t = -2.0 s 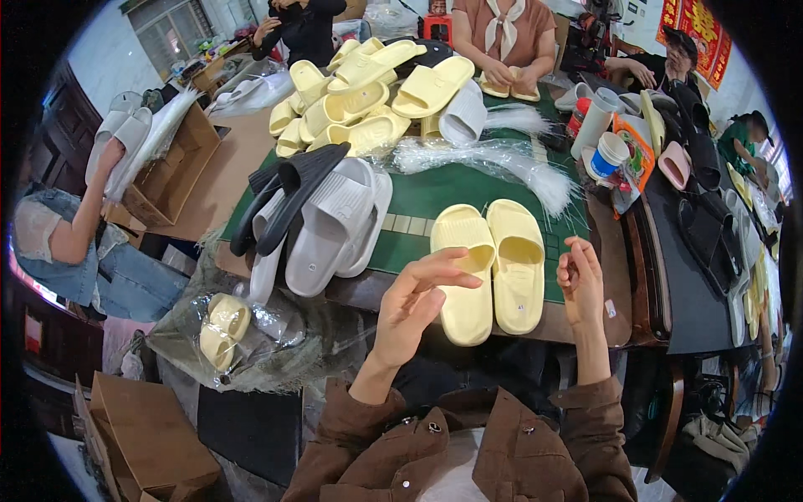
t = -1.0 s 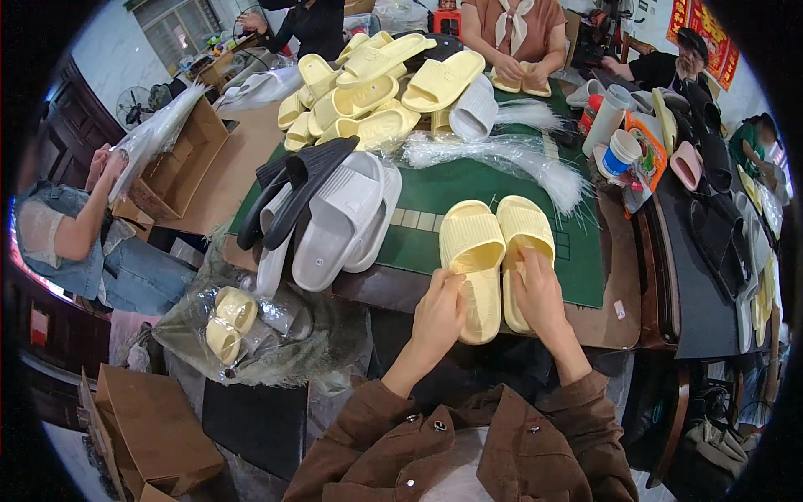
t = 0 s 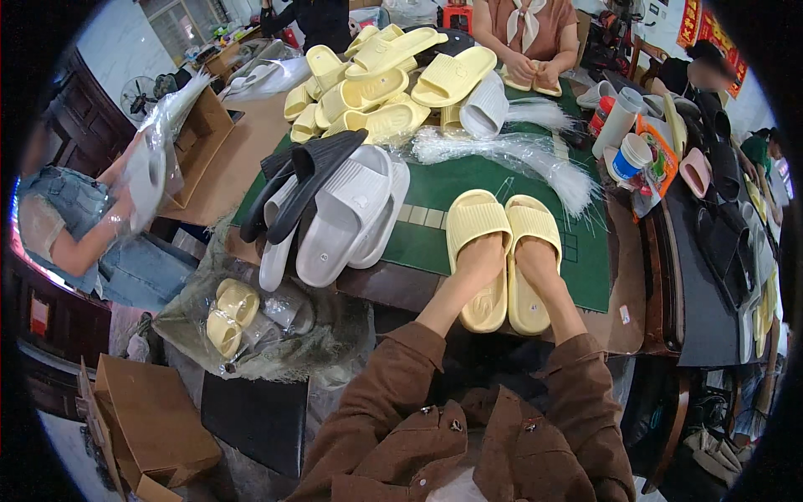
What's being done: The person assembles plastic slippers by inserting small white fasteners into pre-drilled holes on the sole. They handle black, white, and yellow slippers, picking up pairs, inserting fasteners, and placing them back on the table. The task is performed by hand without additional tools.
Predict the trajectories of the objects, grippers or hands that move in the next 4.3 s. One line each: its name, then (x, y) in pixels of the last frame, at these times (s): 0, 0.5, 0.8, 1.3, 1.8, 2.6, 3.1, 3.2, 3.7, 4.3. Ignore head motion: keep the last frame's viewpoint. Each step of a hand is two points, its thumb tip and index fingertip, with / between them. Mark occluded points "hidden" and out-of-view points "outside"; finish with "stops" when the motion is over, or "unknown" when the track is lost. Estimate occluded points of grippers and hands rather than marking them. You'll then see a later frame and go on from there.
left hand: (499, 244)/(497, 235) (497, 241)/(490, 224) (494, 240)/(491, 230) (489, 245)/(486, 236) (486, 247)/(484, 227) (487, 247)/(487, 219) unknown

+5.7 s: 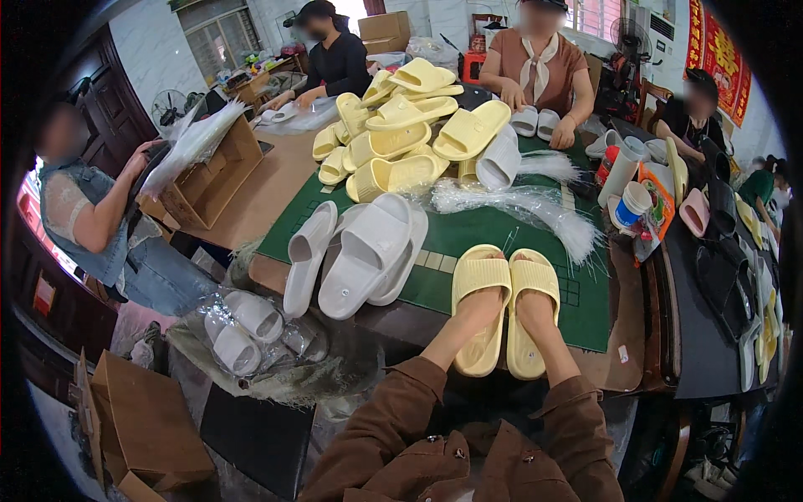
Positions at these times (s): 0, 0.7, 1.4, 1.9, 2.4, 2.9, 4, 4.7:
thin white plastic tie: (511, 238) (510, 238) (510, 237) (511, 236) (513, 236) (510, 247) (515, 235) (533, 218)
left hand: (496, 294)/(496, 270) (495, 289)/(495, 271) (503, 289)/(499, 263) (500, 289)/(497, 278) (497, 289)/(495, 276) (491, 301)/(495, 286) (495, 313)/(499, 300) (502, 309)/(502, 290)
right hand: (519, 292)/(518, 267) (515, 290)/(516, 270) (516, 289)/(517, 267) (519, 294)/(519, 270) (519, 294)/(519, 272) (518, 309)/(519, 287) (512, 240)/(514, 236) (542, 224)/(533, 219)

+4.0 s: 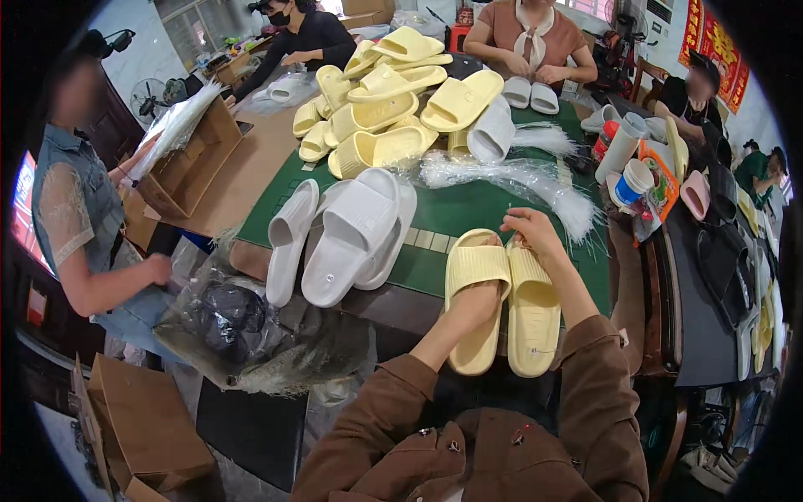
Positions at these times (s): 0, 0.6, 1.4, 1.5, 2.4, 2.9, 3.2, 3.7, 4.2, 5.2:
yellow slipper (left foot): (477, 297) (476, 297) (474, 299) (474, 299) (475, 299) (466, 294) (463, 294) (441, 274) (269, 208) (278, 236)
yellow slipper (right foot): (533, 304) (533, 304) (533, 304) (533, 304) (533, 304) (520, 300) (518, 300) (503, 293) (324, 208) (309, 229)
thin white plastic tie: (509, 211) (528, 194) hidden hidden hidden hidden hidden hidden hidden hidden
left hand: (489, 293)/(492, 279) (496, 290)/(496, 269) (500, 284)/(497, 275) (500, 285)/(497, 275) (495, 294)/(492, 283) (507, 309)/(491, 278) (503, 292)/(487, 278) (481, 278)/(467, 276) (296, 190)/(283, 193) (399, 272)/(401, 246)
right hand: (507, 216)/(508, 212) (538, 199)/(529, 194) (708, 199)/(712, 178) (705, 201)/(711, 178) (582, 288)/(578, 284) (556, 295)/(552, 292) (557, 295)/(552, 292) (560, 298)/(554, 296) (553, 299)/(548, 298) (550, 299)/(546, 298)

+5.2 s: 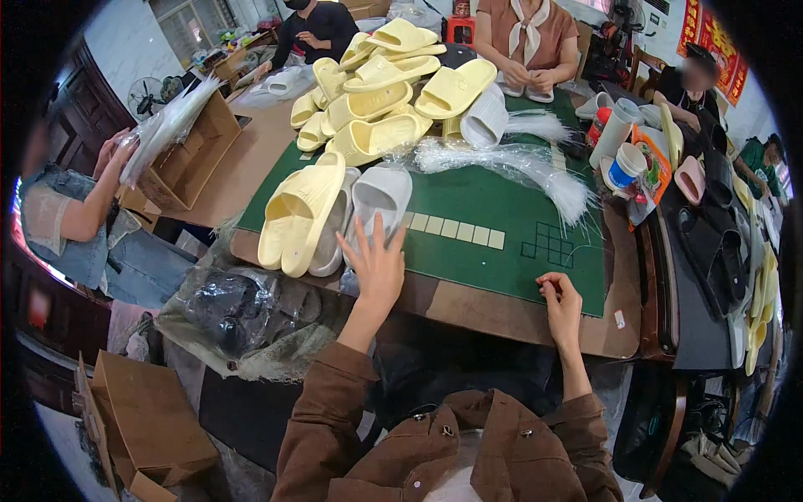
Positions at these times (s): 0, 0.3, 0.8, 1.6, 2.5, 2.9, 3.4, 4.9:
yellow slipper (left foot): (281, 220) (281, 220) (264, 208) (242, 194) stops
yellow slipper (right foot): (311, 213) (311, 213) (287, 206) (246, 204) stops
pair of light gray slippers: (361, 216) (360, 216) (340, 210) (286, 207) (272, 196) stops
black slipper (left foot): (704, 261) (704, 261) (704, 261) (704, 261) (704, 261) (702, 254) (678, 263) (490, 285)
black slipper (right foot): (726, 256) (726, 256) (726, 256) (726, 256) (726, 256) (733, 262) (718, 266) (546, 274)
left hand: (398, 253)/(400, 228) (377, 252)/(387, 228) (339, 249)/(327, 230) (286, 239)/(273, 225) (332, 230)/(331, 212) (407, 271)/(417, 252) (426, 294)/(436, 276) (473, 306)/(460, 261)
right hand: (547, 281)/(543, 279) (548, 281)/(545, 279) (548, 281)/(544, 279) (545, 281)/(542, 278) (636, 278)/(631, 273) (717, 253)/(724, 249) (689, 252)/(695, 259) (522, 270)/(525, 235)

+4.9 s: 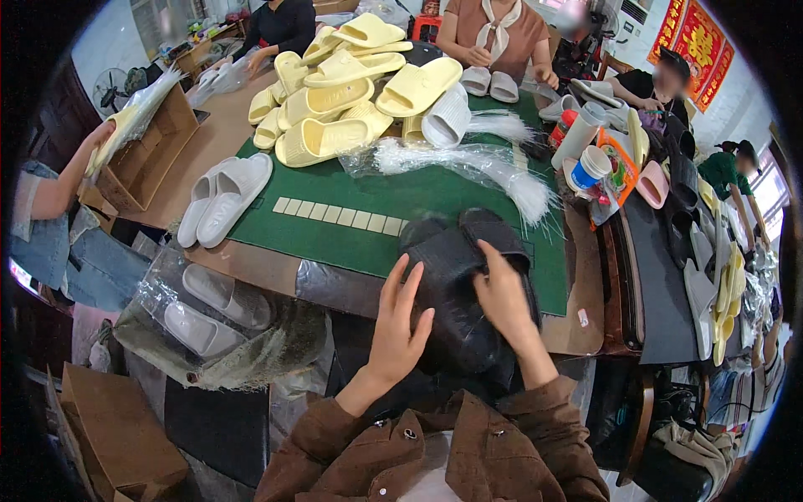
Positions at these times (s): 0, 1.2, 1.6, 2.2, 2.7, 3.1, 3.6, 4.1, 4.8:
black slipper (left foot): (448, 289) (405, 284) (424, 284) (421, 278) stops
black slipper (right foot): (504, 276) (460, 294) (479, 290) (479, 288) (479, 288) (479, 288) (479, 288) (477, 288) (476, 294)
thin white plastic tie: hidden hidden hidden (458, 277) (435, 341) (408, 321) (445, 365) (445, 347) (467, 306)
left hand: (431, 311)/(417, 266) (379, 264)/(396, 230) (401, 266)/(410, 225) (424, 287)/(430, 260) (423, 285)/(439, 264) (336, 246)/(338, 229) (421, 308)/(427, 292) (460, 289)/(431, 253) (463, 274)/(437, 274)
right hand: (480, 273)/(483, 237) (486, 289)/(498, 249) (502, 283)/(513, 249) (491, 289)/(484, 281) (431, 380)/(427, 381) (463, 384)/(457, 386) (484, 305)/(481, 288) (467, 281)/(471, 267) (496, 221)/(494, 215)

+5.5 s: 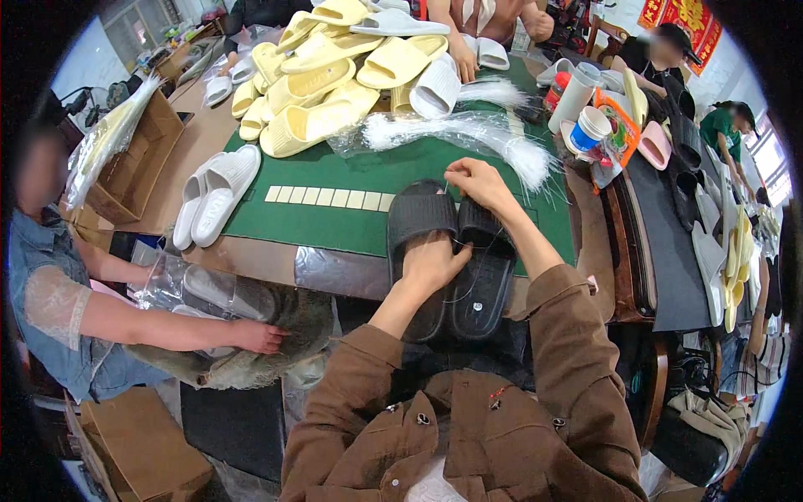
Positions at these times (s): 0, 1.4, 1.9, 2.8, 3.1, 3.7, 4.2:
thin white plastic tie: (487, 245) (451, 249) (453, 182) (449, 178) stops
left hand: (472, 246)/(442, 249) (446, 179)/(444, 179) stops
right hand: (448, 174)/(451, 175) (464, 168)/(462, 168) (463, 168)/(461, 170) (456, 175)/(456, 174) stops

